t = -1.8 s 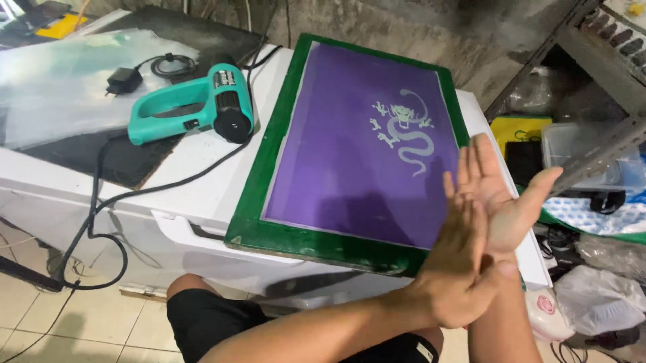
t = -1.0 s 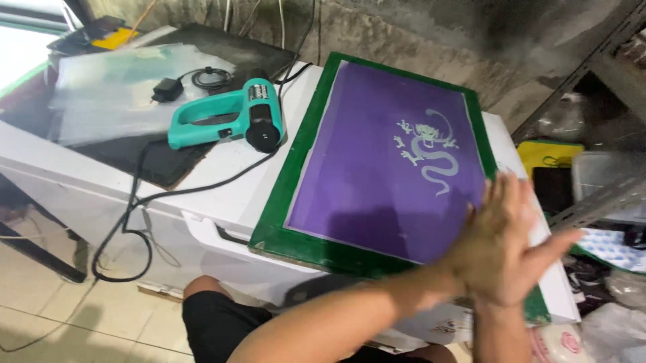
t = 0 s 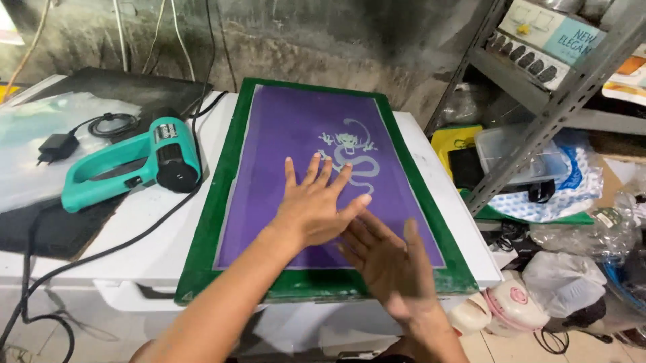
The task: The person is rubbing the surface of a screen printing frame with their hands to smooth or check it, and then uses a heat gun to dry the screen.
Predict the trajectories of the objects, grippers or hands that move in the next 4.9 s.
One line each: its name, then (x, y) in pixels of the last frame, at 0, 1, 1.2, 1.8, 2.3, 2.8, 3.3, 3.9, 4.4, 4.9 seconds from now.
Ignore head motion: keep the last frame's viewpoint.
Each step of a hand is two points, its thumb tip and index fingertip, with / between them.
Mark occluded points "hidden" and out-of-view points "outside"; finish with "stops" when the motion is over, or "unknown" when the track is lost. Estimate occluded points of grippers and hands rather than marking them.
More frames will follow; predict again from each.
left hand: (371, 198)/(356, 166) (319, 219)/(327, 197) (306, 216)/(320, 196) (326, 207)/(325, 185) (318, 149)/(301, 124) (368, 225)/(375, 208) (324, 152)/(301, 139) (369, 222)/(380, 205) (318, 155)/(306, 139) (366, 246)/(382, 215)
right hand: (416, 220)/(356, 209) (348, 243)/(331, 211) (365, 192)/(363, 179) (365, 188)/(379, 165) (362, 189)/(376, 167) (371, 185)/(376, 170) (372, 184)/(375, 169) stops

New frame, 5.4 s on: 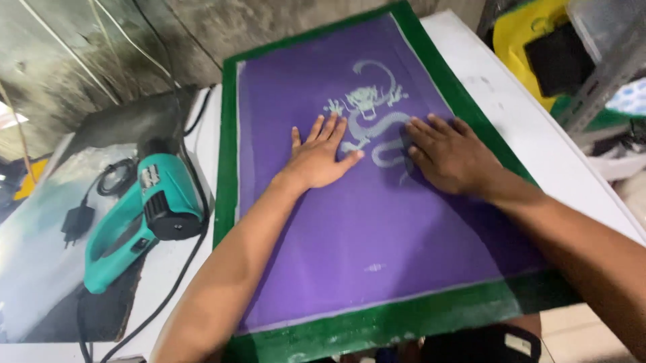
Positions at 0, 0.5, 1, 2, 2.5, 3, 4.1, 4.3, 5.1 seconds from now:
left hand: (364, 158)/(348, 126) (425, 228)/(404, 181) (417, 280)/(429, 242) (417, 282)/(416, 251) (439, 290)/(429, 241) (404, 219)/(409, 226) (388, 224)/(376, 149) (407, 204)/(384, 144) (455, 200)/(418, 103)
right hand: (409, 149)/(405, 127) (407, 149)/(405, 123) (408, 150)/(405, 123) (408, 148)/(407, 126) (408, 147)/(408, 125) (408, 148)/(409, 126) (433, 118)/(375, 89) (428, 170)/(392, 129) (444, 110)/(365, 126)

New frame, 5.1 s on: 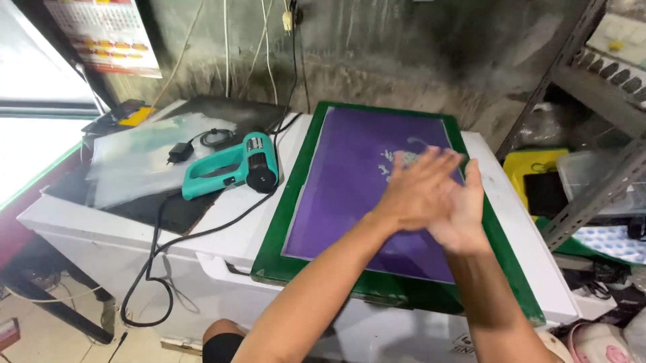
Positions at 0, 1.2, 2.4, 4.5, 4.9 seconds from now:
left hand: (464, 205)/(458, 152) (363, 212)/(352, 190) (361, 189)/(352, 175) (497, 354)/(490, 345) (365, 164)/(380, 165)
right hand: (473, 154)/(428, 150) (387, 233)/(389, 206) (405, 198)/(416, 185) (479, 220)/(476, 201) (370, 230)/(367, 211)

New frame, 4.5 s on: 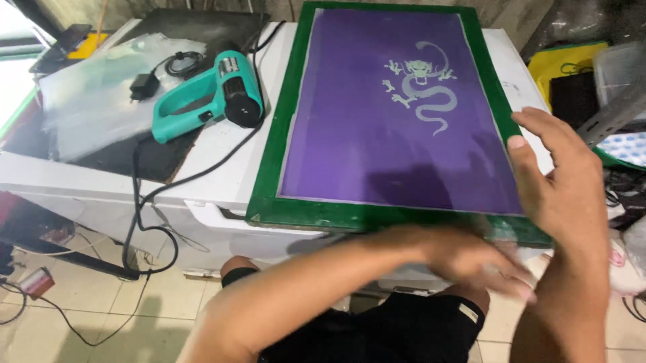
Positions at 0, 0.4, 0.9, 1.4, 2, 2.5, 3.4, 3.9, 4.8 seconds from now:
left hand: (522, 289)/(508, 272) (365, 82)/(383, 81) (379, 90)/(383, 88) (400, 150)/(387, 130) (387, 163)/(388, 130) (389, 150)/(385, 129) (297, 135)/(272, 123) (244, 115)/(242, 113) (221, 127)/(205, 103)
right hand: (512, 141)/(507, 117) (374, 164)/(370, 141) (339, 169)/(341, 150) (400, 155)/(404, 135) (382, 173)/(383, 138) (502, 154)/(518, 126) (439, 178)/(449, 154) (438, 182)/(448, 153) (263, 136)/(272, 112)

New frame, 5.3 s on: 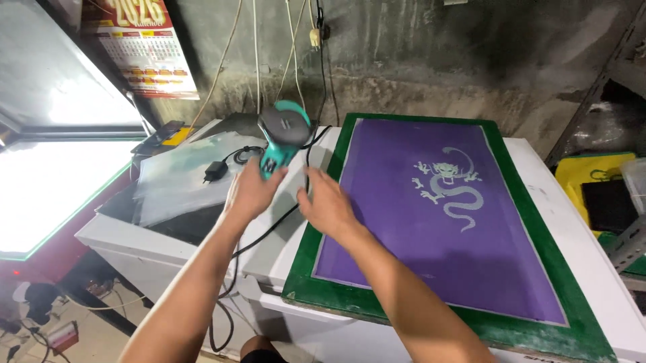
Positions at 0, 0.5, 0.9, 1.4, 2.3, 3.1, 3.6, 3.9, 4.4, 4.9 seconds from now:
teal heat gun: (282, 141) (412, 78) outside (630, 134) (562, 129) (564, 135) (569, 128) (540, 137) (526, 141) (531, 143)
left hand: (286, 170)/(268, 167) (418, 73)/(395, 60) outside (544, 175)/(509, 91) (495, 169)/(478, 116) (428, 195)/(423, 164) (416, 213)/(412, 189) (418, 211)/(413, 191) (416, 208)/(414, 189) (418, 204)/(415, 186)
right hand: (302, 189)/(305, 170) (424, 93)/(473, 26) (645, 84)/outside (594, 115)/(622, 96) (560, 120)/(557, 136) (583, 126)/(543, 150) (589, 148)/(557, 150) (554, 154)/(534, 132) (584, 129)/(521, 141) (549, 151)/(523, 141)

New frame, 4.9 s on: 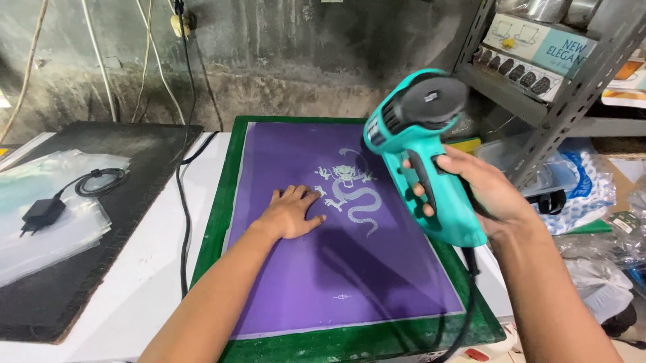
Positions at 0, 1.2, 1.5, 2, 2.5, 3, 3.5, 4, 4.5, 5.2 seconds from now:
teal heat gun: (422, 153) (396, 106) (407, 116) (415, 116) (394, 111) (373, 114) (375, 115) (367, 111) (366, 108) (379, 111)
left hand: (323, 217)/(318, 196) (303, 204)/(285, 185) stops
right hand: (436, 158)/(412, 147) (398, 110)/(395, 126) (418, 124)/(428, 138) (409, 111)/(449, 118) (385, 112)/(418, 126) (363, 115)/(395, 118) (363, 112)/(391, 115) (362, 120)/(386, 111) (360, 109)/(377, 107) (367, 106)/(397, 105)

